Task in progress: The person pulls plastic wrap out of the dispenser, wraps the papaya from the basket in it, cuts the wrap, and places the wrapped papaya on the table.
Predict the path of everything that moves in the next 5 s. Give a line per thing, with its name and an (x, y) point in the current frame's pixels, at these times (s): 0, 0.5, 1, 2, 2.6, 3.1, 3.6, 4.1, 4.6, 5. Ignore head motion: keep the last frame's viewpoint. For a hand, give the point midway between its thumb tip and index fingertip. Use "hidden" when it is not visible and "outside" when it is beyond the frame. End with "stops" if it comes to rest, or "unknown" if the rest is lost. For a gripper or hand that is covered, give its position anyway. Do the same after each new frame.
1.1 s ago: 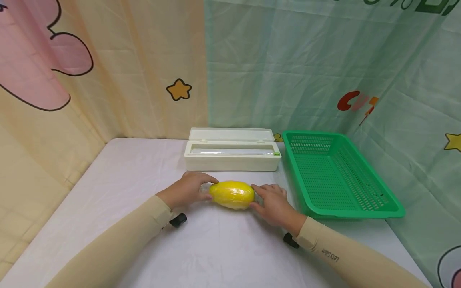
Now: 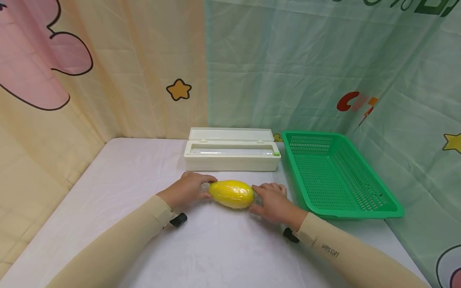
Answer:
left hand: (213, 192) (220, 191) (219, 192) (220, 185) (221, 189) (227, 192) (228, 191) (231, 194) (231, 196) (228, 208)
right hand: (249, 199) (245, 196) (247, 194) (243, 194) (242, 196) (244, 195) (239, 199) stops

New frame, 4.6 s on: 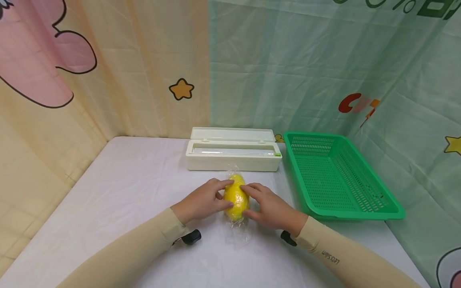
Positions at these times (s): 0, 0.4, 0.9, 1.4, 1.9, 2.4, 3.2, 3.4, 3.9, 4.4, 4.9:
left hand: (232, 196) (229, 208) (231, 219) (232, 221) (231, 217) (231, 213) (233, 211) (234, 212) (233, 204) (235, 208) (232, 210)
right hand: (240, 201) (242, 199) (243, 197) (243, 197) (242, 198) (242, 224) (239, 214) (239, 212) (239, 205) (241, 201) (240, 206)

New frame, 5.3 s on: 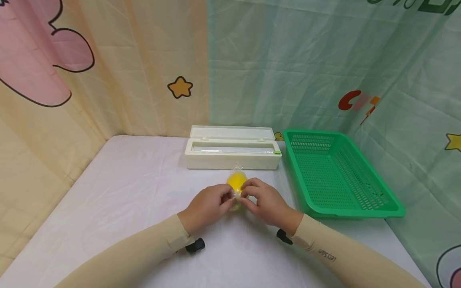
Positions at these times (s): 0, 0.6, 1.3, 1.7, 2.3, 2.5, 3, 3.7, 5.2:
left hand: (231, 204) (231, 199) (232, 187) (234, 194) (235, 193) (232, 190) (232, 202) (232, 201) (231, 196)
right hand: (239, 204) (239, 195) (235, 192) (236, 192) (237, 189) (237, 188) (237, 188) (236, 190) (234, 194)

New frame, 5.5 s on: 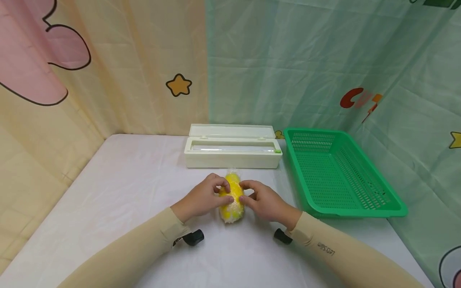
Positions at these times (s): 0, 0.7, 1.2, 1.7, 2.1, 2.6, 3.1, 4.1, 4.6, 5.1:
yellow papaya in plastic wrap: (232, 198) (232, 204) (235, 205) (235, 206) (235, 207) stops
left hand: (230, 199) (232, 197) (232, 197) (224, 180) (227, 179) (228, 180) (230, 182) (232, 185) (235, 194) (233, 194)
right hand: (236, 194) (238, 194) (239, 179) (237, 180) (235, 180) (232, 181) (232, 180) (233, 181) (235, 183) (234, 199)

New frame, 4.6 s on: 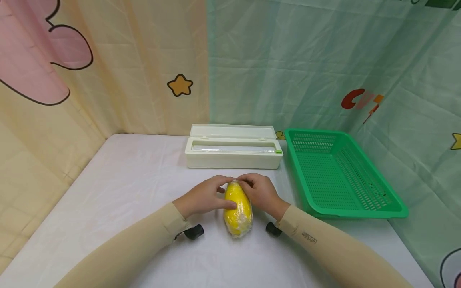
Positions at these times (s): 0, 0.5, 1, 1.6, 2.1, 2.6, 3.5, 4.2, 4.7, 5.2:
right hand: (235, 183) (234, 199) (231, 201) (233, 197) (235, 198) (234, 197) (233, 198) (230, 198) (232, 196) (232, 203)

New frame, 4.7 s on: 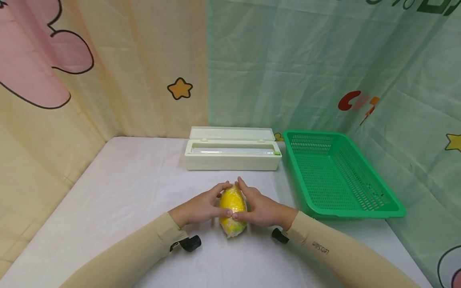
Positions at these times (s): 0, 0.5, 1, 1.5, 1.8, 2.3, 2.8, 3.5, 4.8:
yellow papaya in plastic wrap: (233, 211) (232, 211) (232, 212) (232, 212) (232, 212) (234, 211) (229, 209) (232, 206) (227, 202)
left hand: (232, 199) (230, 201) (230, 201) (230, 201) (230, 201) (230, 200) (222, 200) stops

